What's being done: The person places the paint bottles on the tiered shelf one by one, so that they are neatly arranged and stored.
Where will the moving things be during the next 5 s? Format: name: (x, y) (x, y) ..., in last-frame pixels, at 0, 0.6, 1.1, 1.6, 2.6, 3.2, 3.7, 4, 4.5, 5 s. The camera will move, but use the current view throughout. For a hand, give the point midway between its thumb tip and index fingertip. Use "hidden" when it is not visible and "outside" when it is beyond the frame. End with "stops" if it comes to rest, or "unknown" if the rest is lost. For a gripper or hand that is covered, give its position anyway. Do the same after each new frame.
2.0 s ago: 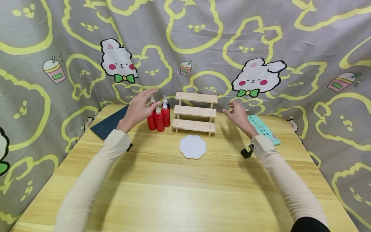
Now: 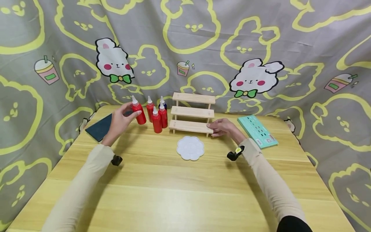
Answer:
red paint bottle: (139, 113) (154, 91) (179, 90) (195, 88) (204, 89) stops
left hand: (137, 107) (152, 83) (179, 81) (196, 80) (207, 81) (208, 81) (195, 82) (179, 81) (167, 104) (154, 113)
right hand: (209, 126) (209, 127) (210, 127) (210, 127) (213, 121) (212, 113) stops

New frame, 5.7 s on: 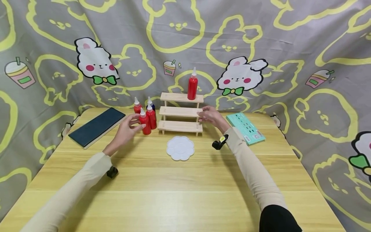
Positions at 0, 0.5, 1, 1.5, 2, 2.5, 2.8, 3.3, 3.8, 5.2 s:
red paint bottle: (145, 124) (144, 124) (143, 119) (161, 102) (172, 89) (177, 87) stops
left hand: (142, 120) (143, 120) (143, 115) (161, 96) (173, 83) (177, 82) (177, 81) (176, 81) (170, 77) (152, 107)

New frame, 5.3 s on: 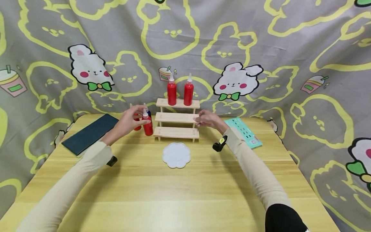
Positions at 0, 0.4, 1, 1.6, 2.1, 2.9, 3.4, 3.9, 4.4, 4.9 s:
red paint bottle: (148, 125) (147, 126) (149, 128) (148, 121) (164, 112) (186, 107) stops
left hand: (147, 115) (148, 120) (148, 124) (147, 116) (164, 107) (188, 103) (188, 104) (188, 104) (179, 104) (167, 108)

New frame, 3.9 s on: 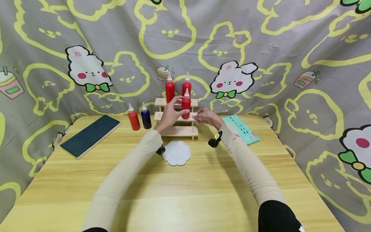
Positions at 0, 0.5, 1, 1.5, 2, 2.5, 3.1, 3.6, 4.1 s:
orange-red paint bottle: (134, 120) (134, 120) (134, 120) (134, 120) (134, 120) (136, 119) (134, 119) (131, 99) (154, 103)
left hand: (186, 103) (178, 103) (166, 107) (148, 107) (133, 107) (133, 115) (131, 115) (129, 95) (153, 98)

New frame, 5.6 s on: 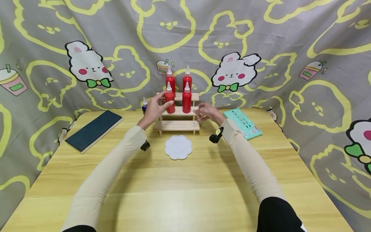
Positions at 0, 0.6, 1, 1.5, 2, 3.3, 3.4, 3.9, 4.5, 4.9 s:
dark blue paint bottle: (145, 109) (145, 109) (145, 109) (145, 109) (145, 109) (147, 118) (147, 119) (147, 112) (177, 117) (178, 119)
left hand: (171, 96) (170, 96) (168, 96) (147, 94) (143, 104) (149, 114) (149, 115) (148, 105) (179, 110) (181, 113)

